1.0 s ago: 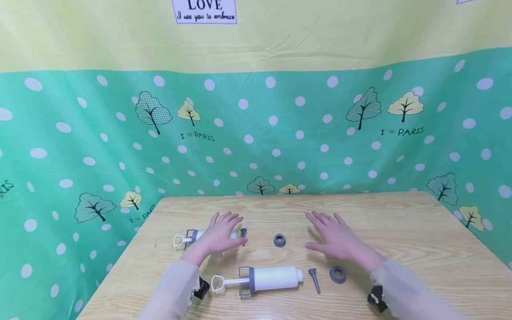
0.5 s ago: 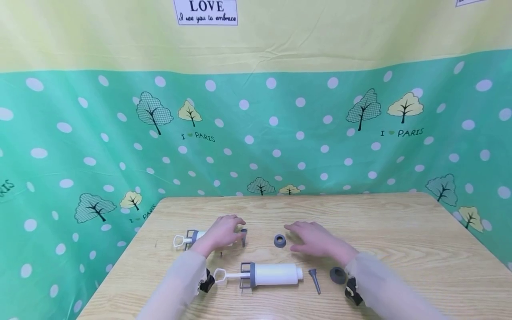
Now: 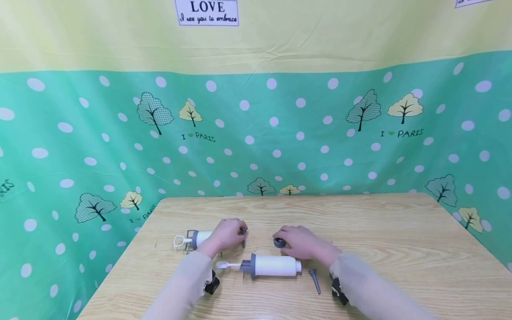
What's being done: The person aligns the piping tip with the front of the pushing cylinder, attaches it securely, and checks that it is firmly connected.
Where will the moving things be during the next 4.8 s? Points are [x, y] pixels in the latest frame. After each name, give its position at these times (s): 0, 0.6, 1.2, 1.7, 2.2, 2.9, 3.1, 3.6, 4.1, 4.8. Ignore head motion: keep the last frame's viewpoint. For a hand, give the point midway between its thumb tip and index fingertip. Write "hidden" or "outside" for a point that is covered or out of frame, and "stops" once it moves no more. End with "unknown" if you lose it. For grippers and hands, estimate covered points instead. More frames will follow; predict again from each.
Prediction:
white piping cylinder with plunger: [266, 266] [266, 264] [267, 268] [266, 275] [267, 283] [267, 279] [266, 277] [266, 276] [266, 277] [267, 281]
long gray piping tip: [243, 240] [242, 241] [248, 229] [251, 221] [255, 215] [263, 218] [265, 219] [268, 221] [271, 223] [278, 228]
gray coupler ring: [279, 242] [278, 242] [279, 234] [279, 228] [276, 225] stops
left hand: [243, 235] [242, 235] [243, 223] [243, 217] [246, 212] [254, 215] [256, 216] [261, 217] [264, 219] [271, 223]
right hand: [274, 245] [274, 245] [276, 235] [276, 230] [273, 228] [271, 225] stops

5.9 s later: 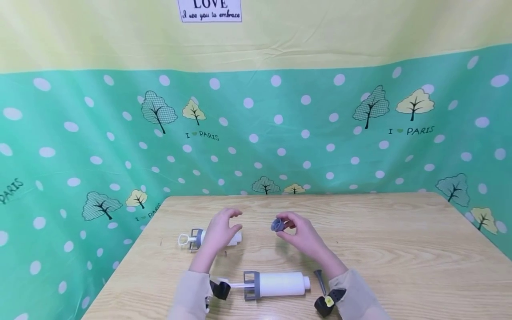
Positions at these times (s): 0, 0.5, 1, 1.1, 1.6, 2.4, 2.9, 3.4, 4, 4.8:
white piping cylinder with plunger: [210, 237] [211, 238] [212, 237] [213, 236] [226, 227] [244, 220] stops
white piping cylinder with plunger: [271, 284] [271, 284] [271, 278] [271, 277] [270, 272] stops
left hand: [238, 221] [229, 242] [230, 241] [231, 238] [243, 225] [263, 223] stops

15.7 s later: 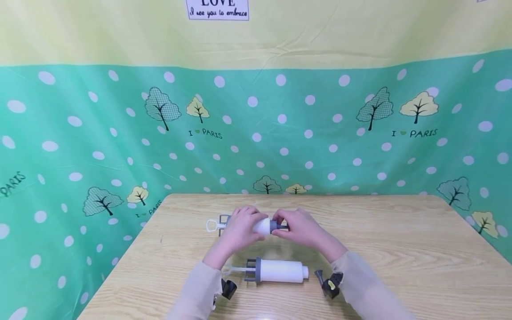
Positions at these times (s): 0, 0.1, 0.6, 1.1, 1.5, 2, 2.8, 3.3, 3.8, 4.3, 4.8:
white piping cylinder with plunger: [271, 271] [271, 271] [271, 271] [271, 271] [271, 271] [271, 271] [272, 274] [272, 278] [273, 282] [275, 283] [278, 285]
long gray piping tip: [282, 227] [281, 227] [276, 228] [273, 231] [272, 233] [272, 233] [277, 234] stops
gray coupler ring: [274, 227] [272, 227] [268, 228] [266, 233] stops
left hand: [263, 229] [262, 230] [258, 232] [256, 237] [256, 238] [255, 234] [269, 232] [292, 251] [314, 271] [319, 276] [318, 276]
right hand: [270, 230] [269, 230] [264, 232] [263, 236] [264, 239] [266, 237] [283, 236] [300, 246] [322, 262] [335, 280] [337, 283]

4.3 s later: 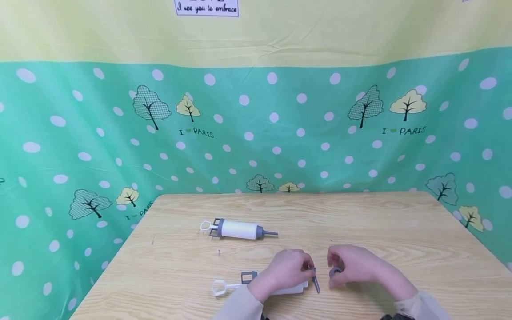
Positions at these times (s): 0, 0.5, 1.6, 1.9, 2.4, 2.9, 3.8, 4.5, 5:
long gray piping tip: [315, 280] [316, 284] [306, 266] [302, 248] [294, 224] [294, 221] [294, 222] [300, 227] [303, 228]
gray coupler ring: [336, 273] [336, 275] [323, 259] [318, 247] [308, 229] [305, 225] [302, 229] stops
left hand: [312, 274] [311, 274] [301, 258] [295, 243] [286, 221] [285, 219] [286, 219] [293, 225] [297, 228]
right hand: [328, 278] [330, 280] [319, 261] [314, 249] [304, 231] [302, 226] [298, 231] stops

